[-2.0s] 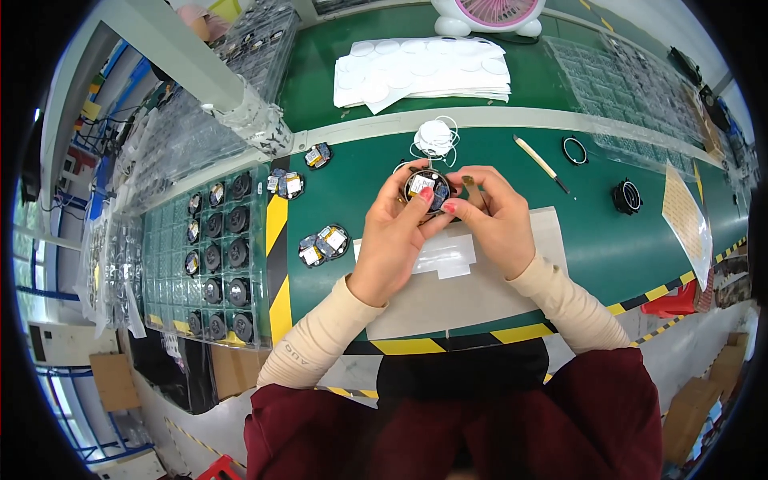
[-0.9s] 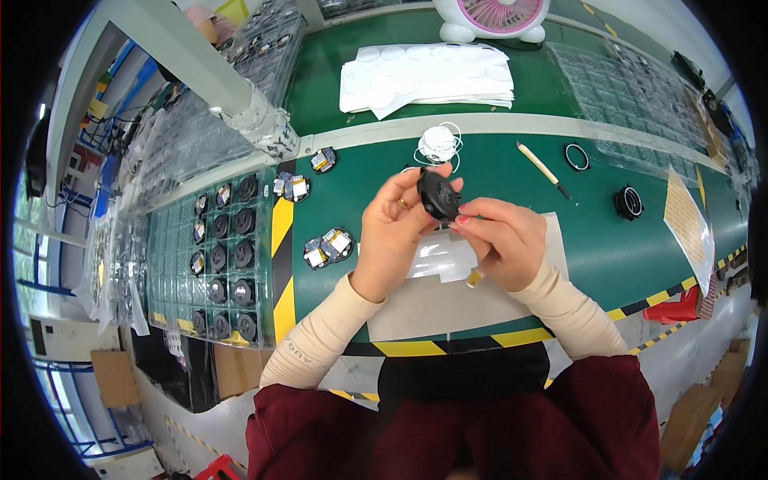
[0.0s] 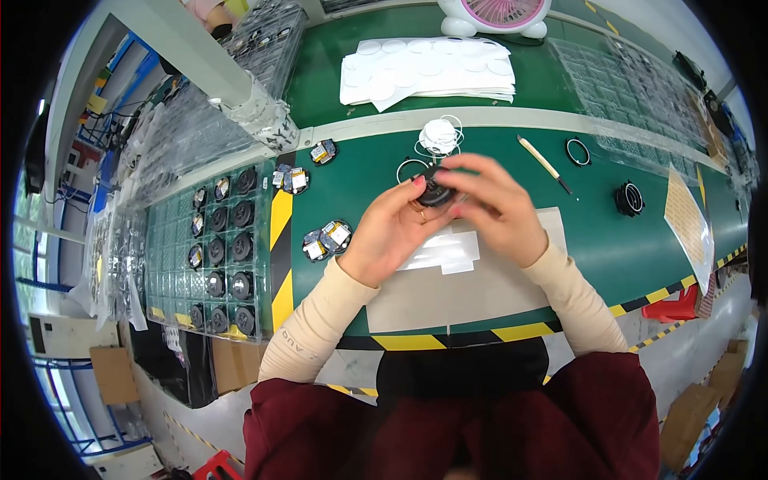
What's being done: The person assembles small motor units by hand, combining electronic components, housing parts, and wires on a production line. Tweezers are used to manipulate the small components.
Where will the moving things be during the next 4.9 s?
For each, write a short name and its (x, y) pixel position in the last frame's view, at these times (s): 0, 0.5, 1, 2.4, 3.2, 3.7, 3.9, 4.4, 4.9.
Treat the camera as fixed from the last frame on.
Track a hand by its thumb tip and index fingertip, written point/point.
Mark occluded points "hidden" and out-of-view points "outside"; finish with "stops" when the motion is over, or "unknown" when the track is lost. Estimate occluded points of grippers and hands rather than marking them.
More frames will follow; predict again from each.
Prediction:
round black motor unit with housing: (436, 187) (446, 197) (441, 202) (443, 161) (408, 316) (409, 313) (408, 314) (416, 209) (426, 198)
metal tweezers with yellow end: (492, 181) (485, 182) (489, 186) (474, 133) (476, 218) (482, 215) (477, 220) (483, 142) (500, 169)
left hand: (415, 179)/(440, 174) (435, 191)/(428, 155) (435, 214)/(439, 162) (409, 153)/(396, 121) (409, 321)/(411, 305) (408, 319)/(410, 302) (408, 319)/(410, 301) (422, 207)/(428, 197) (419, 196)/(425, 190)
right hand: (466, 195)/(452, 172) (461, 194)/(459, 167) (458, 201)/(453, 179) (454, 163)/(444, 133) (470, 201)/(470, 208) (479, 197)/(475, 201) (471, 205)/(468, 210) (513, 125)/(493, 127) (517, 163)/(507, 154)

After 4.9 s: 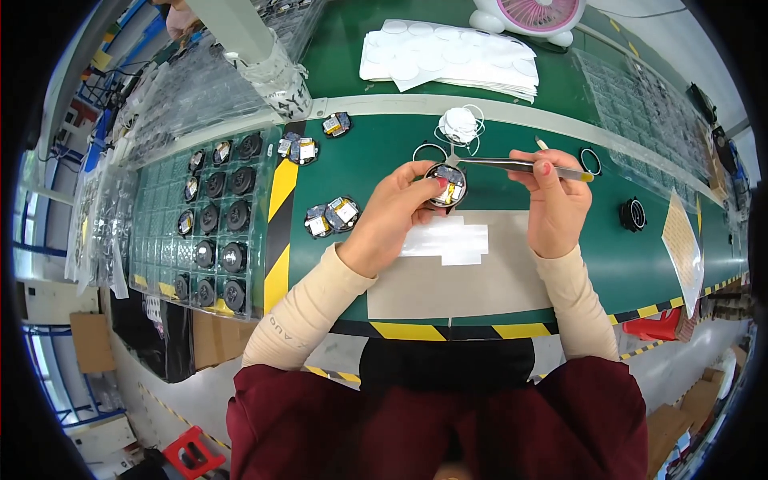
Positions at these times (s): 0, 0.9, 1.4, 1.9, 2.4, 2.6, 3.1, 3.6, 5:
round black motor unit with housing: (444, 185) (432, 186) (432, 186) (432, 188) (429, 192) (429, 193) (430, 194) (426, 192) (187, 206)
metal tweezers with yellow end: (526, 166) (510, 188) (508, 190) (496, 203) (484, 216) (484, 216) (483, 207) (483, 205) (449, 185)
left hand: (438, 181)/(443, 176) (425, 179)/(437, 165) (426, 180)/(437, 165) (425, 179)/(437, 165) (424, 172)/(424, 170) (423, 174)/(425, 171) (425, 173)/(427, 172) (423, 173)/(424, 171) (192, 196)/(189, 182)
right hand: (544, 163)/(534, 153) (510, 190)/(508, 178) (505, 192)/(502, 180) unknown

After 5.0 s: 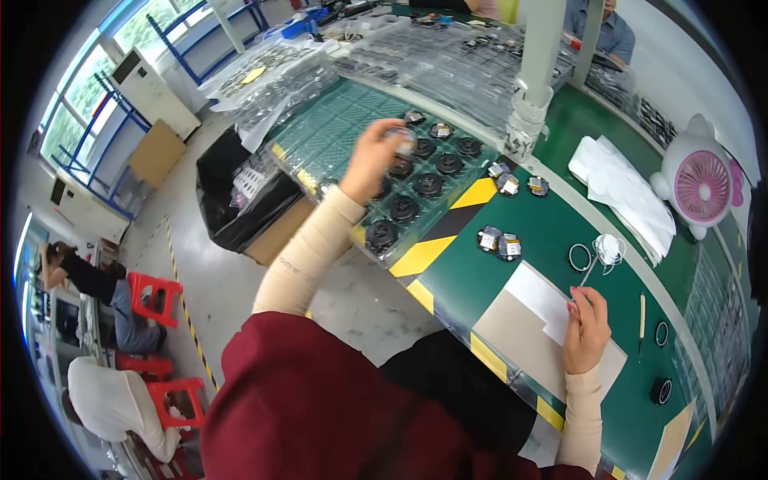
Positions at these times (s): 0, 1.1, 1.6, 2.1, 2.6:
round black motor unit with housing: (400, 142) (346, 168) stops
metal tweezers with yellow end: (584, 280) (546, 316) (573, 272) (578, 278) (569, 291)
round electronic module with white and yellow battery: (509, 246) (514, 246) (564, 244) (575, 253) (567, 263)
left hand: (405, 139)/(407, 127) (514, 255)/(510, 229) (571, 239)/(567, 243) (578, 222)/(589, 245) (584, 234)/(589, 258)
right hand: (576, 305)/(577, 290) (557, 314)/(555, 302) (582, 276)/(583, 262) (580, 273)/(586, 260) (572, 288)/(576, 272)

